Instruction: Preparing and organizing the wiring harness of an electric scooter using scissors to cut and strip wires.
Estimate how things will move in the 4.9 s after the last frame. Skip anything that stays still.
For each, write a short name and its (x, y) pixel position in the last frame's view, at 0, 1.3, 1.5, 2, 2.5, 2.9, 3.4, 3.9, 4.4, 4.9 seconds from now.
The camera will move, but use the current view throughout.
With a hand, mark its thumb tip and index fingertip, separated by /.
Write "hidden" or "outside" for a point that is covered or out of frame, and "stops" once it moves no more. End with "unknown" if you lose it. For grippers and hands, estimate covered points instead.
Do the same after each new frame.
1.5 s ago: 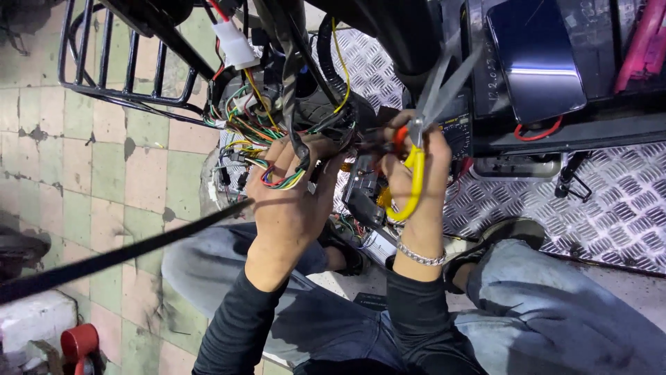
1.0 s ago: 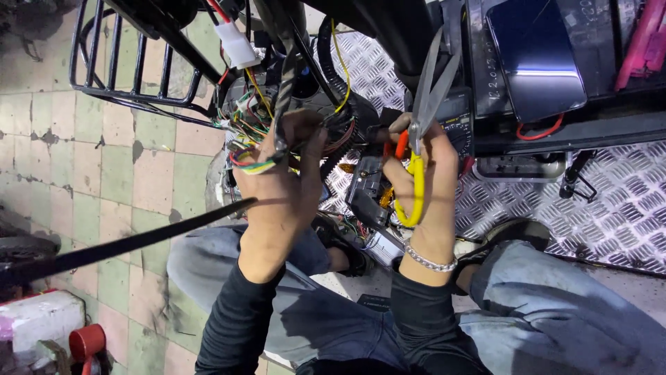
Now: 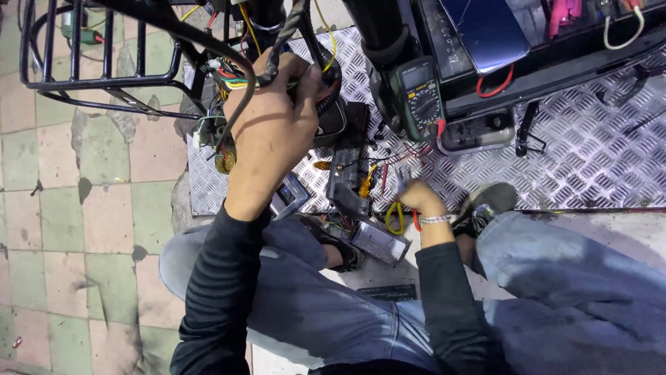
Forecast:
multicolored wiring harness: (255, 75) (243, 80) (239, 85) (238, 86) (234, 79) (230, 82) (234, 97) (238, 103) (237, 111) (233, 110)
left hand: (310, 73)/(305, 78) (306, 68)/(300, 79) (316, 89)/(300, 64) (302, 69)/(298, 63) (308, 71)/(302, 67) (306, 77)/(303, 71) (298, 93)/(295, 78) (309, 103)/(300, 82) (308, 111)/(298, 95) (301, 106)/(290, 93)
right hand: (401, 201)/(408, 195) (326, 96)/(327, 77) (335, 84)/(339, 74) (339, 72)/(341, 66) (337, 76)/(337, 67) (341, 72)/(339, 68) (337, 91)/(329, 69) (332, 86)/(333, 79) (330, 100)/(336, 103) (331, 103)/(327, 77)

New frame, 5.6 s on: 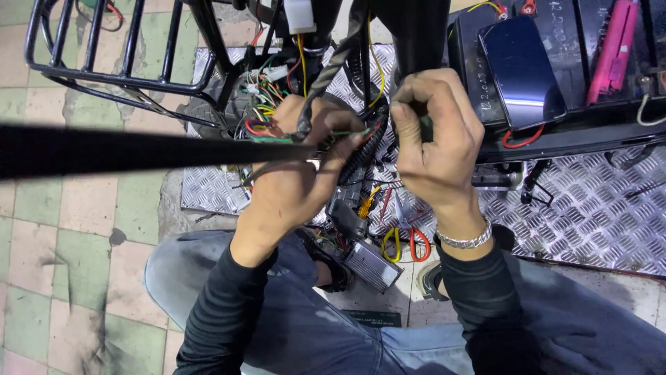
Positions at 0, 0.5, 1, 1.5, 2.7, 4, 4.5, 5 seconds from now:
multicolored wiring harness: (283, 123) (297, 123) (286, 89) (300, 102) (312, 136) (339, 114) (339, 114) (375, 107)
left hand: (360, 139)/(356, 131) (361, 124)/(360, 117) (357, 103)/(361, 85) (365, 106)/(365, 91) (355, 144)/(355, 129) (347, 230)/(343, 219) (339, 239)/(346, 212) (351, 235)/(350, 221)
right hand: (390, 98)/(396, 97) (394, 103)/(407, 79) (378, 128)/(385, 102) (376, 120)/(383, 99) (626, 105)/(616, 110) (380, 246)/(358, 188) (401, 173)/(402, 126) (462, 95)/(447, 76)

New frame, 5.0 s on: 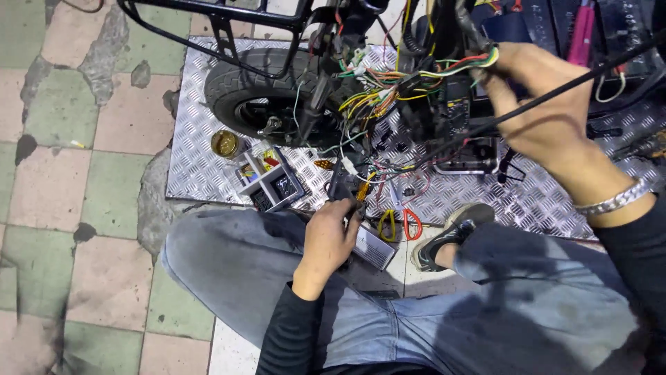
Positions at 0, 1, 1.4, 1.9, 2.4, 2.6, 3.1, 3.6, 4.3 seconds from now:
multicolored wiring harness: (416, 79) (413, 92) (419, 92) (407, 101) (399, 103) (397, 103) (402, 99) stops
thin light green wire: (317, 148) (298, 161) (281, 158) (322, 82) hidden hidden hidden (278, 173) (301, 144)
left hand: (356, 219)/(355, 206) (298, 150)/(303, 136) (287, 157)/(287, 129) (362, 110)/(362, 76) (396, 158)/(405, 126) (401, 154)/(402, 126) (372, 161)/(363, 125) (300, 148)/(293, 127) (308, 134)/(310, 113)
right hand: (488, 75)/(478, 56) (465, 89)/(458, 79) (454, 92)/(453, 78) (442, 84)/(442, 74) (438, 85)/(439, 74) (432, 90)/(435, 86) (423, 93)/(417, 82) (419, 84)/(417, 75) (417, 90)/(426, 86)

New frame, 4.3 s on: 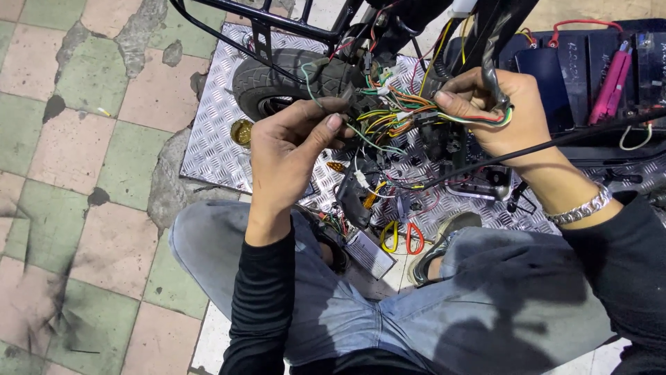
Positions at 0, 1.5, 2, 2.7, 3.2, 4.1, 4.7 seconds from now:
thin light green wire: (343, 123) (378, 137) (379, 138) (366, 143) (363, 139) (368, 145) (371, 143)
left hand: (338, 122)/(342, 104) (374, 146)/(380, 129) (374, 144)/(378, 129) (366, 142)/(373, 118) (361, 137)/(370, 125) (365, 144)/(364, 125) (374, 156)/(375, 121)
right hand: (439, 102)/(447, 100) (423, 171)/(420, 162) (423, 171)/(414, 161) (480, 175)/(475, 148) (415, 247)/(410, 236) (391, 244)/(413, 231) (406, 228)/(407, 231)

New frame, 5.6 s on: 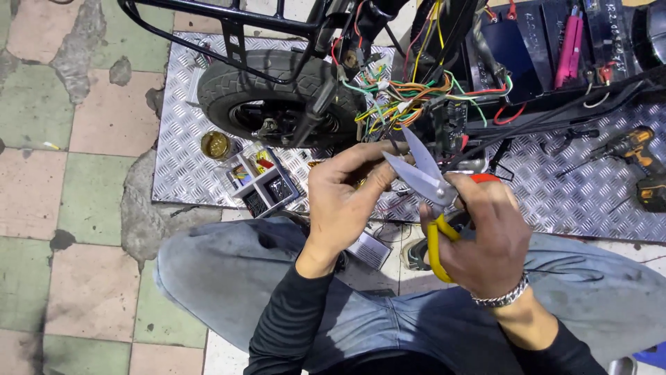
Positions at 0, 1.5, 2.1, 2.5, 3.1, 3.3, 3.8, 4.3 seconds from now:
scissors with yellow and red handles: (441, 195) (434, 176) (430, 179) (431, 177) (448, 185) (436, 180) (473, 181) (501, 187)
thin light green wire: (380, 117) (377, 120) (374, 119) (375, 119) (386, 138) (389, 140) (374, 141) (366, 142)
left hand: (396, 170)/(396, 148) (397, 181)/(393, 164) (403, 173)/(397, 165) (404, 176)/(399, 165) (400, 181)/(395, 156) (400, 177)/(395, 166) (378, 181)/(379, 174) (327, 141)/(327, 141)
right hand: (427, 206)/(452, 173) (423, 194)/(443, 162) (427, 188)/(432, 170) (421, 184)/(431, 162) (411, 206)/(440, 155) (406, 193)/(429, 151) (392, 191)/(402, 152) (406, 189)/(411, 168)

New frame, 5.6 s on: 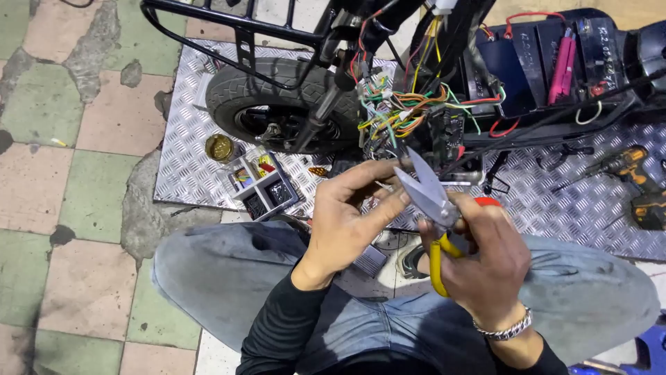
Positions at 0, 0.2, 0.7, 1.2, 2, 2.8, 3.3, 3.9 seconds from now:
scissors with yellow and red handles: (445, 215) (444, 214) (441, 210) (435, 211) (424, 209) (412, 207) (467, 195) (441, 165)
thin light green wire: (393, 141) (397, 138) (393, 136) (389, 139) (382, 136) (371, 135) (376, 142) (384, 149)
left hand: (405, 203)/(406, 168) (408, 205)/(409, 174) (407, 200)/(408, 177) (406, 199)/(407, 180) (398, 191)/(401, 176) (398, 193)/(399, 178) (400, 187)/(398, 164) (380, 184)/(380, 173)
right hand: (423, 221)/(448, 193) (427, 218)/(449, 192) (429, 216)/(451, 183) (428, 215)/(442, 186) (418, 208)/(427, 188) (414, 207)/(421, 192) (417, 211)/(449, 177) (404, 191)/(413, 161)

